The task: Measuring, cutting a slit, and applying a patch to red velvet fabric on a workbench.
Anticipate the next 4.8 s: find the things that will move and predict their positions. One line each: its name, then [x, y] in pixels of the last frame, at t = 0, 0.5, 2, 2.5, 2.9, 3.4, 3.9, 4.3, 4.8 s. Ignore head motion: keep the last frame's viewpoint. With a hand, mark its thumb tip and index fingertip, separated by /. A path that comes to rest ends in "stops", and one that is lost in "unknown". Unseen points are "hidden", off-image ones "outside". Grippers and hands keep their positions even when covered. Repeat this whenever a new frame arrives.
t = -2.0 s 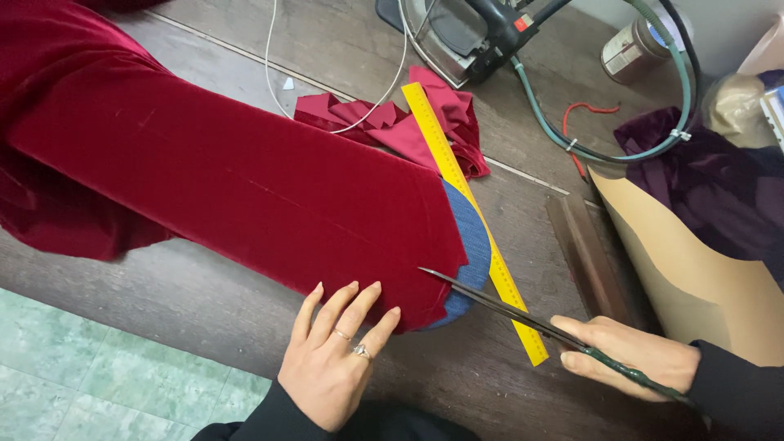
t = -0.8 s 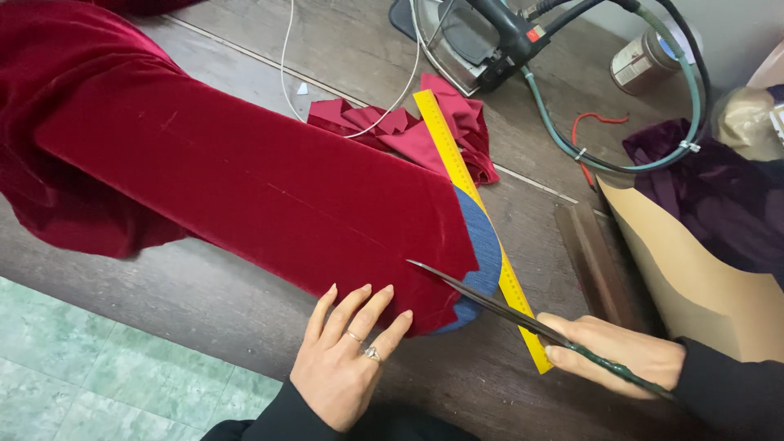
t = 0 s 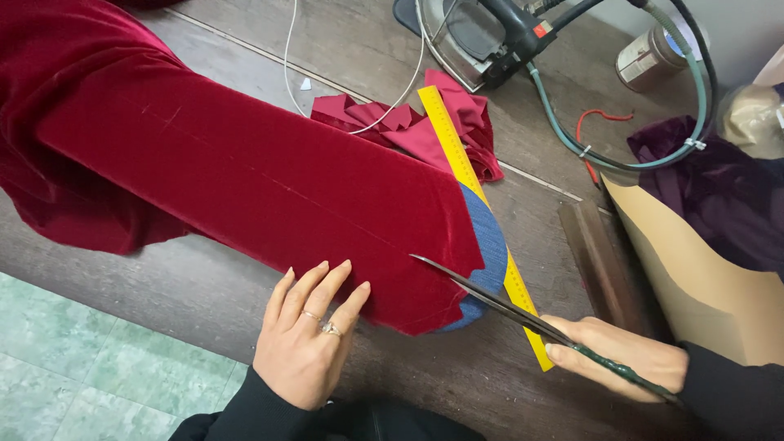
large tailor's scissors with green handles: [546, 330] [539, 328] [497, 299] [498, 299] [480, 289] [482, 292] [461, 281] [446, 274] [450, 274]
left hand: [346, 307]/[367, 288] [346, 307]/[367, 284] [270, 259]/[270, 227] [268, 258]/[268, 226] [267, 258]/[267, 225] [264, 257]/[263, 224] [193, 219]/[184, 181] stops
right hand: [547, 353]/[555, 363] [542, 353]/[545, 361] [490, 319]/[500, 331] [496, 319]/[501, 333] [473, 306]/[473, 290] [469, 304]/[481, 305] [452, 297]/[463, 269] [433, 289]/[437, 307] [439, 292]/[439, 286]

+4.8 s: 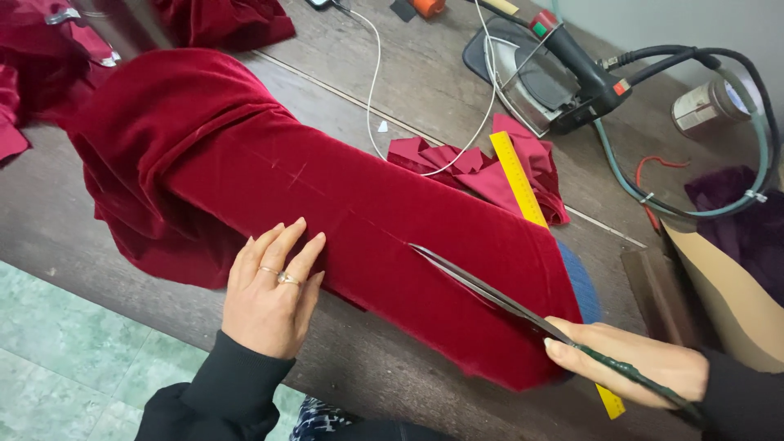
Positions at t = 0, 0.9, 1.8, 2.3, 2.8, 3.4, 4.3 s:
large tailor's scissors with green handles: [551, 330] [534, 315] [507, 299] [477, 281] [475, 278] [456, 269] [458, 271]
left hand: [317, 270]/[320, 236] [287, 249]/[285, 215] [268, 233]/[263, 198] [248, 223]/[244, 187] [247, 221]/[243, 186] [243, 221]/[239, 185] [242, 218]/[238, 182]
right hand: [548, 350]/[532, 338] [529, 335]/[521, 318] [491, 314]/[500, 323] [456, 293]/[478, 316] [455, 286]/[484, 313] [436, 282]/[458, 303] [437, 283]/[466, 303]

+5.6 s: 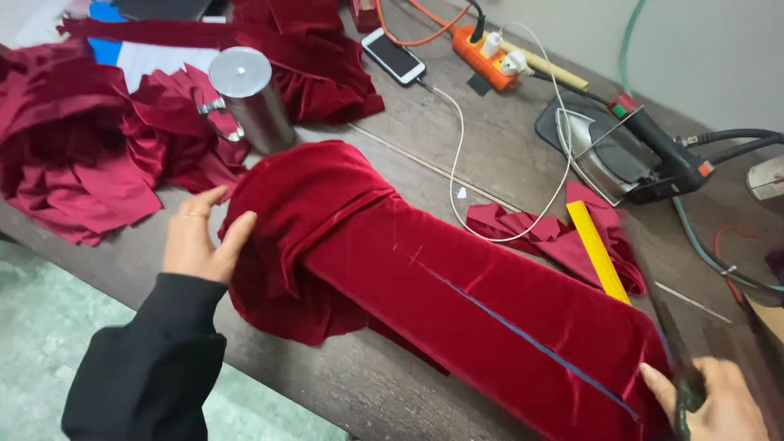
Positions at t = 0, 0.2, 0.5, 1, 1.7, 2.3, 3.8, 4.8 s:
large tailor's scissors with green handles: [671, 337] [648, 349] [657, 345] [778, 405] [582, 428] [664, 392] outside outside
red velvet garment with chalk marks: [404, 269] [402, 270] [397, 267] [431, 287] [435, 294] [452, 311] [496, 312] [486, 276]
left hand: [250, 218]/[229, 196] [259, 209]/[242, 212] [232, 177]/[216, 176] [279, 208]/[264, 182] [496, 397]/[487, 369] [477, 439]/[468, 393] [409, 313]/[444, 298] [456, 272]/[458, 276]
right hand: [638, 367]/[668, 383] [612, 374]/[639, 395] [638, 386]/[663, 372] [730, 422]/[752, 439] outside/[562, 436] [620, 438]/[642, 429] outside [765, 351]/[752, 344]

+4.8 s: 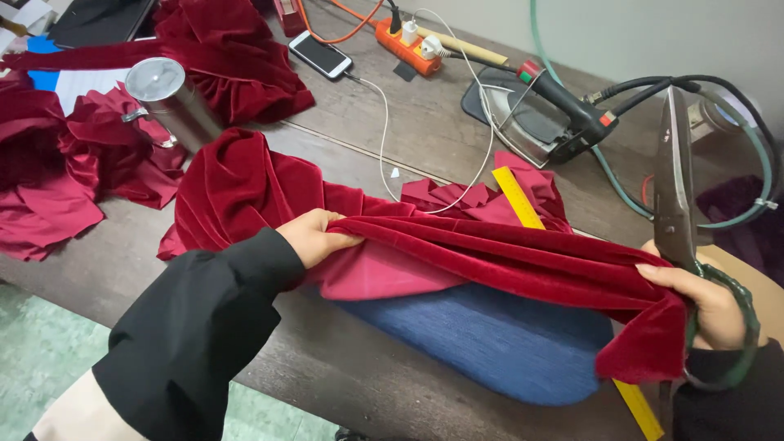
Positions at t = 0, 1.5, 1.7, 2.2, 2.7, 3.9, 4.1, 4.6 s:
large tailor's scissors with green handles: [680, 245] [720, 217] [721, 263] [672, 352] [535, 213] [641, 307] [651, 293] [635, 302]
red velvet garment with chalk marks: [398, 239] [421, 201] [415, 237] [337, 258] [336, 253] [375, 271] [376, 274] [384, 269]
left hand: [366, 237]/[372, 242] [377, 198]/[369, 203] [350, 217]/[364, 208] [264, 298]/[319, 285] [257, 252]/[263, 228] [208, 223]/[198, 191] [192, 236]/[179, 200] [273, 193]/[258, 190]
right hand: [644, 270]/[636, 266] [683, 247]/[677, 241] [685, 308]/[678, 286] [636, 376]/[635, 375] [520, 240]/[511, 223] [613, 328]/[608, 321] [619, 302]/[624, 306] [607, 309]/[611, 315]

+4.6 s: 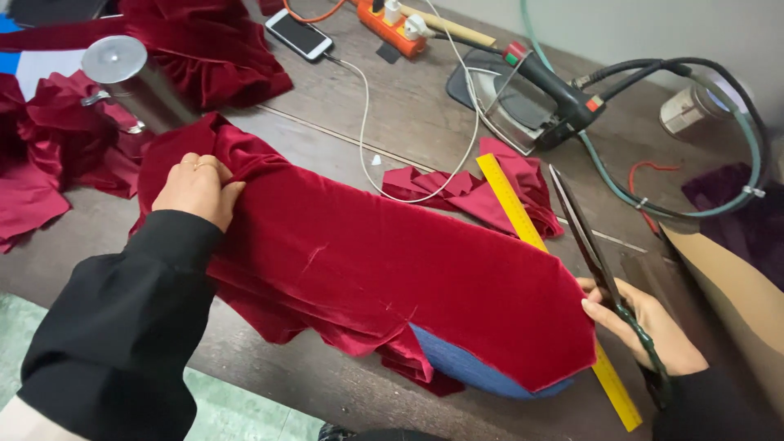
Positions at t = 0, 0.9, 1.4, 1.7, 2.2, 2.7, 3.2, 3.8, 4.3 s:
large tailor's scissors with green handles: [614, 298] [633, 311] [672, 293] [678, 295] [647, 322] [750, 284] [750, 304] [731, 322] [707, 320]
red velvet garment with chalk marks: [355, 263] [340, 248] [342, 249] [344, 249] [333, 244] [373, 265] [391, 276] [400, 285] [375, 267]
left hand: [241, 183]/[225, 180] [174, 196]/[174, 178] [179, 199]/[170, 186] [283, 293]/[278, 294] [421, 378]/[428, 365] outside outside/[545, 431] [589, 378]/[595, 378] [575, 436]/[578, 437]
right hand: [585, 304]/[589, 310] [602, 319]/[600, 323] [625, 313]/[637, 307] [637, 311]/[646, 313] [612, 347]/[625, 337] [697, 304]/[708, 304] [705, 318]/[707, 309] [680, 331]/[695, 334] [669, 333]/[682, 336]

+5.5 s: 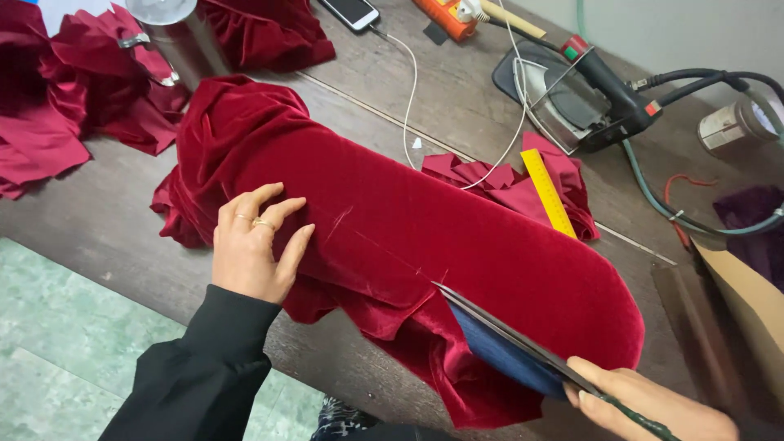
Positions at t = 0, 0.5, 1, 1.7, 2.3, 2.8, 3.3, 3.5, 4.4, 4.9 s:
large tailor's scissors with green handles: [564, 367] [558, 361] [556, 361] [558, 359] [551, 355] [537, 346] [533, 344] [521, 334] [512, 327] [501, 322]
red velvet garment with chalk marks: [386, 245] [379, 238] [378, 238] [374, 238] [375, 237] [372, 236] stops
left hand: [310, 226]/[300, 199] [312, 225]/[304, 197] [319, 227]/[301, 199] [327, 229]/[303, 200] stops
right hand: [591, 404]/[566, 362] [577, 389]/[551, 358] [575, 393]/[553, 354] [566, 389]/[543, 349] [555, 377]/[537, 348] [524, 361]/[529, 382] [521, 357]/[525, 384] [505, 347]/[521, 374] [498, 338]/[497, 363] [484, 334]/[489, 356]

